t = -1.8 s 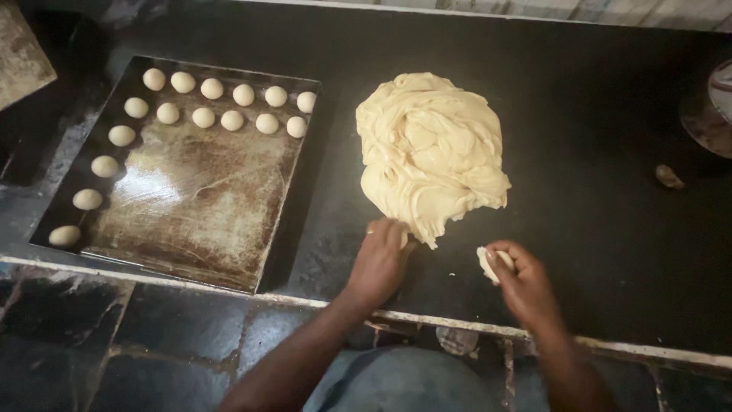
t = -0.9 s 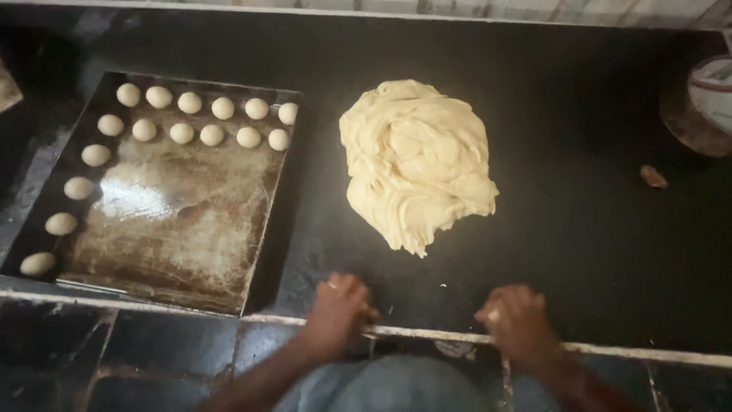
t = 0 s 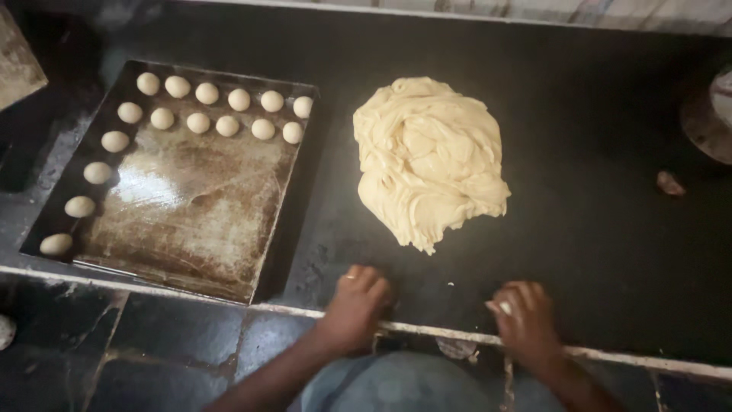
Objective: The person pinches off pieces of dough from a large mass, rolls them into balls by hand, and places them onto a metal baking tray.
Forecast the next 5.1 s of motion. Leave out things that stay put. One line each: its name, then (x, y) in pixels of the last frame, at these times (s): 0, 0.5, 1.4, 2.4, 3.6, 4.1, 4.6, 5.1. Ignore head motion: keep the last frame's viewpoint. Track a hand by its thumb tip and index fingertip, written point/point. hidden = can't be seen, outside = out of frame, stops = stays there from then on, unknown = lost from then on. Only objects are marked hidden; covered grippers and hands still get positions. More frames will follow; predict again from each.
small dough ball: (507, 308) (529, 278) (509, 271) hidden (456, 297) (180, 218) (137, 144) (140, 152)
small dough ball: hidden (383, 271) hidden hidden (357, 309) (92, 201) hidden hidden
left hand: (383, 298)/(384, 284) (392, 278)/(381, 253) (394, 231)/(389, 220) (411, 260)/(391, 245) (360, 317)/(365, 297) (110, 209)/(87, 184) (141, 177)/(128, 163) (158, 186)/(142, 162)
right hand: (493, 300)/(499, 294) (566, 268)/(556, 265) (493, 267)/(508, 260) (483, 240)/(498, 245) (443, 296)/(447, 287) (196, 231)/(174, 205) (150, 156)/(135, 122) (153, 165)/(154, 132)

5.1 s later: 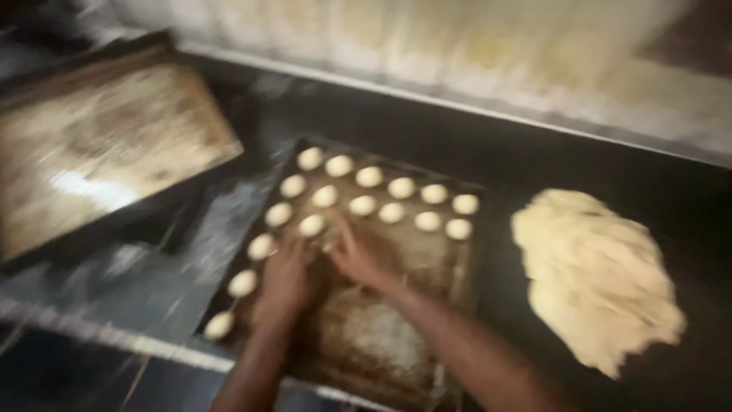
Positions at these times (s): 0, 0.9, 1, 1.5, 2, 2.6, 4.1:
left hand: (317, 267)/(307, 240) outside/(642, 411) outside outside/(675, 409) outside outside outside
right hand: (329, 249)/(335, 215) (618, 411)/(659, 376) (601, 387)/(637, 366) outside outside outside outside

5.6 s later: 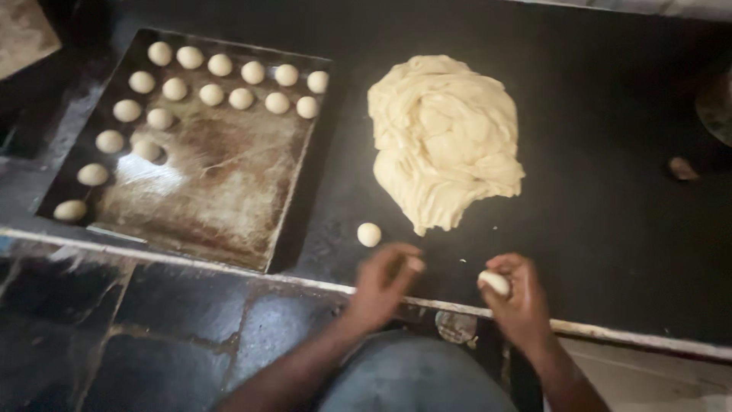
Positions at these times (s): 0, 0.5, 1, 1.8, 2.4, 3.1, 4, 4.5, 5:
small dough ball: (494, 283) (469, 305) (524, 279) (534, 275) hidden hidden hidden hidden (512, 287)
small dough ball: (368, 235) (368, 235) (408, 271) (424, 282) hidden hidden (370, 241) (370, 249) (377, 260)
left hand: (415, 267)/(415, 259) (432, 280)/(432, 276) (406, 273)/(403, 261) (443, 282)/(420, 285) (394, 280)/(392, 270) (399, 238)/(383, 225) (389, 240)/(377, 228) (390, 251)/(372, 237) (340, 236)/(334, 220)
right hand: (476, 285)/(489, 265) (462, 311)/(467, 296) (505, 274)/(514, 268) (516, 277)/(527, 271) (451, 298)/(467, 290) (497, 233)/(512, 238) (528, 252)/(538, 251) (532, 248)/(543, 253) (576, 275)/(569, 271)

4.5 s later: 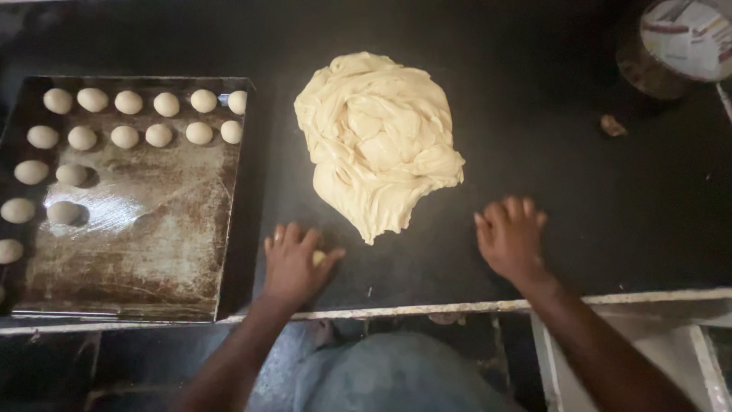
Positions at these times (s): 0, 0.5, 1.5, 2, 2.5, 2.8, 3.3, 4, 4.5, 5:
small dough ball: hidden (466, 256) (165, 258) (53, 235) stops
small dough ball: (318, 259) (323, 271) (11, 285) (31, 269) (47, 256) (43, 270) stops
small dough ball: hidden hidden hidden hidden hidden hidden (421, 258) (449, 207) (474, 162) (477, 231)
small dough ball: hidden hidden hidden hidden hidden hidden hidden (451, 263) (348, 211) hidden
left hand: (338, 255)/(317, 246) (277, 258)/(269, 242) (36, 289)/outside (41, 274)/(21, 259) (70, 253)/(30, 242) (25, 244)/(17, 240) (406, 273)/(410, 226) (473, 259)/(450, 262) (346, 228)/(341, 201) (354, 214)/(348, 198)
right hand: (475, 217)/(487, 218) (520, 232)/(515, 228) (158, 272)/(122, 245) (57, 255)/(18, 225) (203, 210)/(206, 204) (384, 205)/(410, 180) (418, 267)/(419, 248) (427, 268)/(423, 237) (474, 149)/(473, 139) (474, 193)/(487, 180)

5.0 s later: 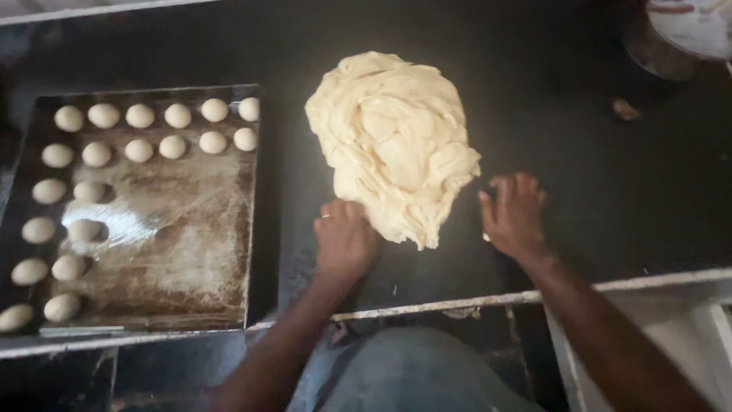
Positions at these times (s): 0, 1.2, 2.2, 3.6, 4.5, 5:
small dough ball: (489, 235) hidden hidden hidden (481, 256) hidden
left hand: (367, 227)/(360, 211) outside outside (353, 228)/(326, 223) (480, 316)/(467, 305) (363, 235)/(345, 226)
right hand: (483, 197)/(495, 183) (437, 140)/(447, 140) (438, 121)/(449, 121) (452, 189)/(471, 193) (463, 250)/(470, 244) (453, 206)/(467, 204)

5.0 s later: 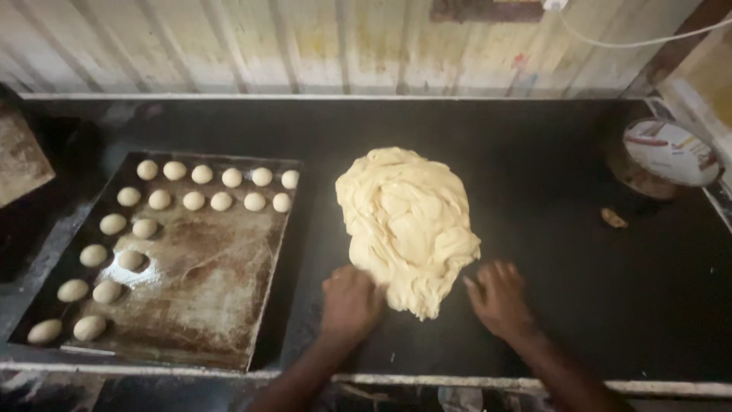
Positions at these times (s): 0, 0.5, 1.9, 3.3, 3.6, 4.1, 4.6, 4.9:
small dough ball: hidden hidden (497, 316) (499, 345) (497, 334) (495, 318) (328, 301) (193, 223)
small dough ball: hidden hidden (355, 320) (356, 316) (362, 314) (354, 332) (224, 294) (144, 233)
left hand: (383, 295)/(367, 284) (384, 296)/(369, 286) (316, 295)/(325, 288) (347, 300)/(347, 298) (358, 294)/(355, 293) (363, 336)/(364, 325) (233, 304)/(227, 278) (152, 251)/(138, 215)
right hand: (469, 284)/(483, 284) (468, 281)/(486, 286) (495, 315)/(504, 304) (484, 336)/(491, 329) (472, 289)/(479, 292) (485, 326)/(489, 305) (328, 313)/(320, 293) (196, 238)/(189, 209)

